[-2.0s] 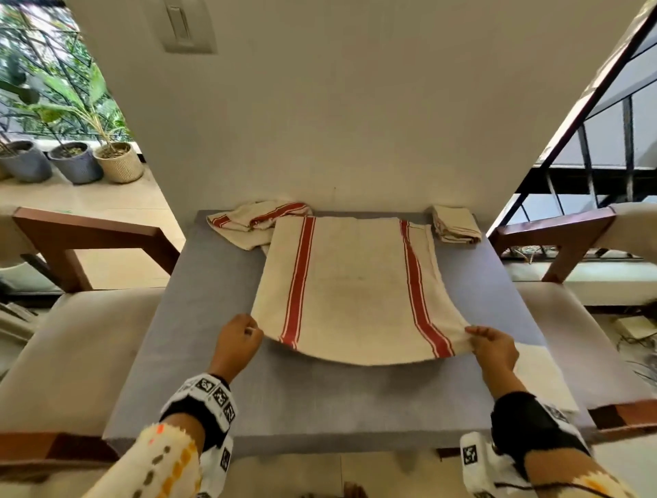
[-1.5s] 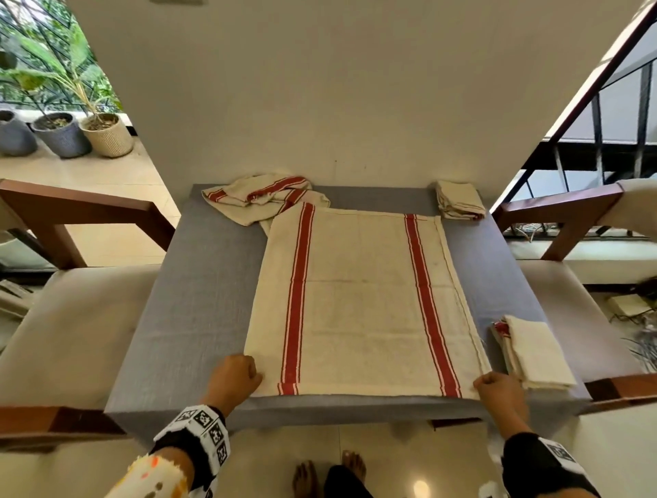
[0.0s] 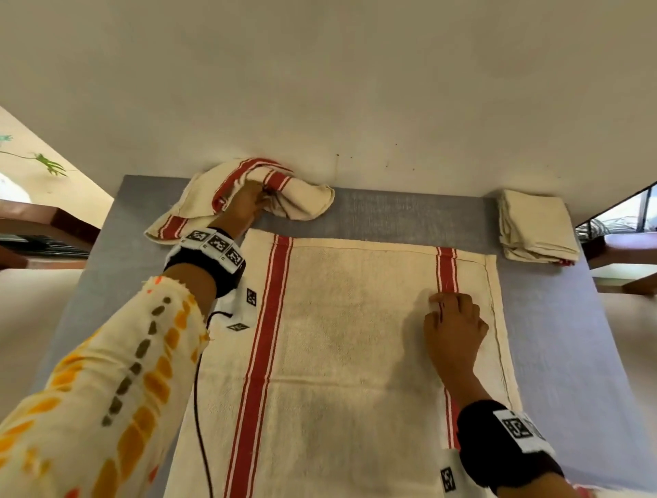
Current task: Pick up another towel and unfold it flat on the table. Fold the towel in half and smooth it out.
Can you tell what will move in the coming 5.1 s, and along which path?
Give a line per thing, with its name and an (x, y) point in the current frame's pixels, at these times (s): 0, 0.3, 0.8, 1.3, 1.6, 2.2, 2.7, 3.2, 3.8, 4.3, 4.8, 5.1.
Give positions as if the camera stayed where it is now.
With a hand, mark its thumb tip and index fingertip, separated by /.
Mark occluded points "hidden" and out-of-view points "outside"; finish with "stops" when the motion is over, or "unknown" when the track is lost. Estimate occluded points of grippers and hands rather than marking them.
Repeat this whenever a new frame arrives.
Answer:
cream towel with red stripes: (354, 359) (354, 359) (354, 359) (354, 359) (354, 359) (354, 359) (354, 359) (362, 367) (356, 407) (370, 373) (368, 338) (363, 332)
left hand: (259, 183)/(275, 196) (286, 259)/(284, 236) (276, 267)/(256, 236) (297, 359)/(291, 324) (214, 380)/(194, 340) outside/(255, 448) outside/(206, 484) outside outside (189, 340)/(194, 324) (223, 264)/(220, 259) (234, 248)/(227, 247)
right hand: (438, 316)/(436, 302) (396, 291)/(398, 269) (448, 280)/(466, 257) (351, 372)/(363, 337) (456, 395)/(479, 359) outside/(403, 466) outside outside outside (580, 403)/(577, 388) (522, 288)/(524, 287) (502, 272)/(506, 274)

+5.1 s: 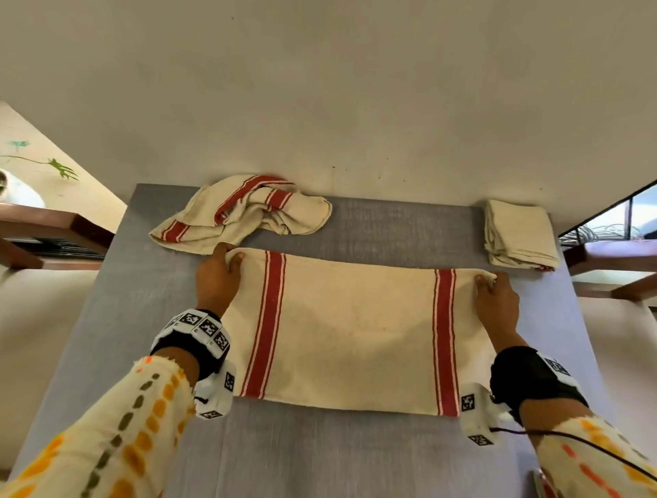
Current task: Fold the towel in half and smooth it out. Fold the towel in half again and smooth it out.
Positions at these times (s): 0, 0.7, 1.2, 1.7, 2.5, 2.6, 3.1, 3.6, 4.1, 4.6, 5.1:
cream towel with red stripes: (356, 332) (353, 332) (354, 334) (354, 334) (354, 334) (354, 334) (355, 335) (353, 342) (329, 335) (296, 326) (284, 329)
left hand: (238, 252)/(231, 251) (239, 261)/(224, 253) (318, 296)/(310, 264) (259, 294)/(237, 272) (243, 347)/(230, 316) (241, 345)/(227, 314) (259, 322)/(260, 308) (362, 267)/(360, 281) (355, 259)/(348, 262) (260, 277)/(252, 241) (235, 288)/(244, 268)
right hand: (485, 277)/(490, 279) (473, 277)/(489, 276) (363, 303)/(374, 271) (447, 302)/(464, 275) (441, 374)/(459, 341) (464, 367)/(487, 348) (478, 363)/(495, 365) (440, 331)/(441, 316) (360, 341)/(368, 315) (253, 369)/(267, 345) (218, 376)/(231, 357)

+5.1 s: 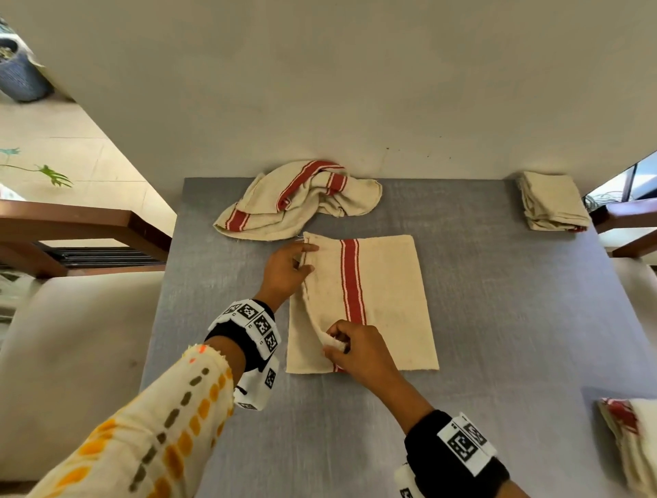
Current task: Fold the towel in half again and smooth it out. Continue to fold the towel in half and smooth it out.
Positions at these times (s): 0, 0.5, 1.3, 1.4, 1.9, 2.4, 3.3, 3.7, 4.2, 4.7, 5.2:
cream towel with red stripes: (361, 302) (355, 303) (353, 303) (353, 303) (353, 303) (353, 303) (359, 325) (350, 311) (352, 304) (348, 307) (347, 308)
left hand: (311, 268)/(318, 248) (295, 273)/(303, 249) (328, 279)/(319, 252) (328, 279)/(320, 251) (329, 327)/(323, 300) (282, 346)/(300, 309) (304, 352)/(304, 328) (288, 313)/(292, 297) (293, 304)/(287, 292) (288, 295)/(280, 298) (326, 312)/(325, 283)
right hand: (319, 347)/(324, 330) (299, 364)/(301, 334) (353, 282)/(361, 253) (377, 278)/(388, 252) (346, 339)/(354, 305) (434, 338)/(440, 325) (448, 367)/(425, 352) (416, 313)/(413, 320) (405, 301)/(412, 308) (407, 293)/(416, 300) (344, 311)/(349, 282)

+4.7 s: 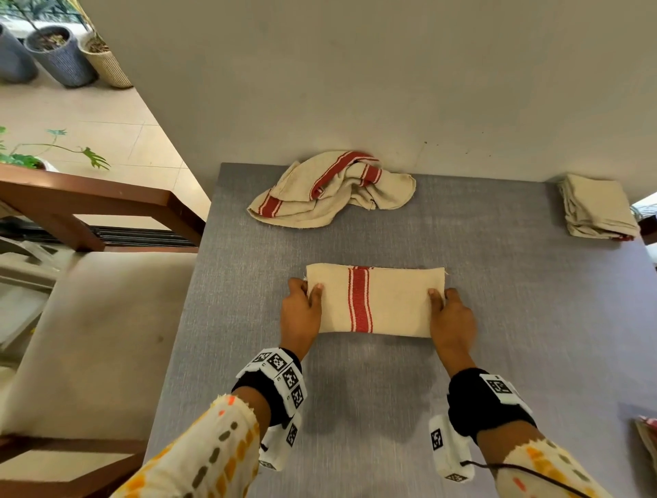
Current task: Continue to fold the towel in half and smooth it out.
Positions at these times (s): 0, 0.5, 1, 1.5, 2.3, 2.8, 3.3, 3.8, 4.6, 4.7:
cream towel with red stripes: (375, 300) (375, 300) (375, 300) (375, 300) (413, 293) (470, 271) (496, 291) (475, 332) (469, 307) (468, 309)
left hand: (317, 282)/(308, 285) (354, 302)/(354, 274) (335, 291)/(321, 258) (329, 289)/(315, 256) (426, 264)/(407, 233) (458, 247)/(447, 229) (463, 284)/(465, 272) (431, 347)/(442, 336) (440, 290)/(432, 315) (442, 290)/(429, 314)
right hand: (436, 290)/(445, 298) (371, 303)/(377, 275) (405, 302)/(424, 275) (431, 319)/(462, 305) (456, 285)/(473, 269) (487, 271)/(495, 254) (516, 278)/(523, 289) (496, 345)/(486, 327) (492, 307)/(491, 324) (492, 307)/(490, 316)

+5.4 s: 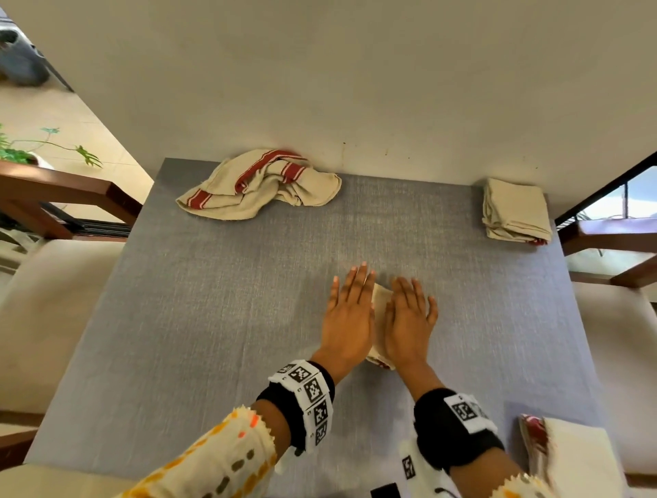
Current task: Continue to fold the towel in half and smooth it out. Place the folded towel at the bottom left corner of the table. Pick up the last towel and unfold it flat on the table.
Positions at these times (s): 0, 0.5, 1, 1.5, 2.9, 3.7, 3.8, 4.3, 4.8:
cream towel with red stripes: (380, 322) (380, 322) (380, 322) (380, 324) (51, 426) (35, 409) stops
left hand: (371, 308)/(369, 284) (371, 317)/(364, 284) (353, 302)/(335, 273) (359, 315)/(342, 291) (30, 409)/(44, 396) (30, 374)/(43, 359) (31, 360)/(41, 341) (135, 291)/(142, 277) (203, 262)/(206, 253)
right hand: (392, 300)/(394, 280) (375, 313)/(389, 291) (392, 319)/(413, 293) (394, 336)/(413, 325) (92, 427)/(110, 407) (140, 391)/(143, 388) (155, 377)/(154, 375) (250, 268)/(249, 266) (323, 200)/(329, 196)

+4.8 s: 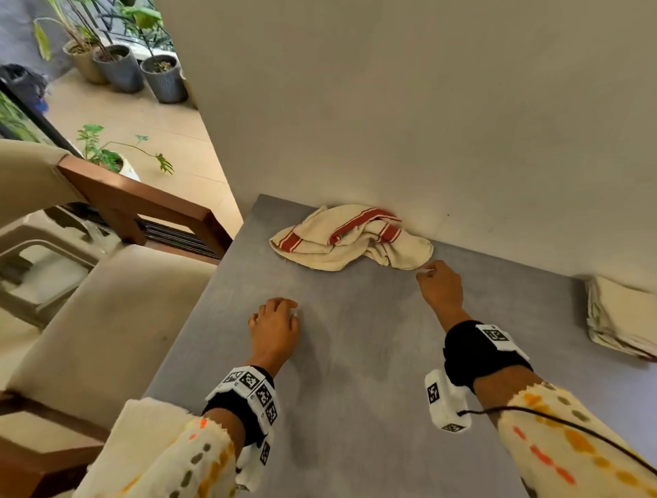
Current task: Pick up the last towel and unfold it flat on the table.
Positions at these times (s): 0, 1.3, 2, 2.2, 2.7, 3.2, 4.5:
cream towel with red stripes: (350, 237) (347, 238) (416, 310) (416, 351) (457, 423) (505, 451) (585, 371)
left hand: (292, 312)/(293, 302) (299, 316)/(298, 303) (394, 345)/(382, 275) (424, 393)/(415, 284) (484, 368)/(465, 382) (629, 299)/(564, 346) (336, 54)/(317, 49)
right hand: (422, 272)/(426, 266) (408, 244)/(411, 244) (450, 212)/(462, 204) (494, 245)/(500, 239) (556, 349)/(606, 317) (597, 365)/(586, 351) outside

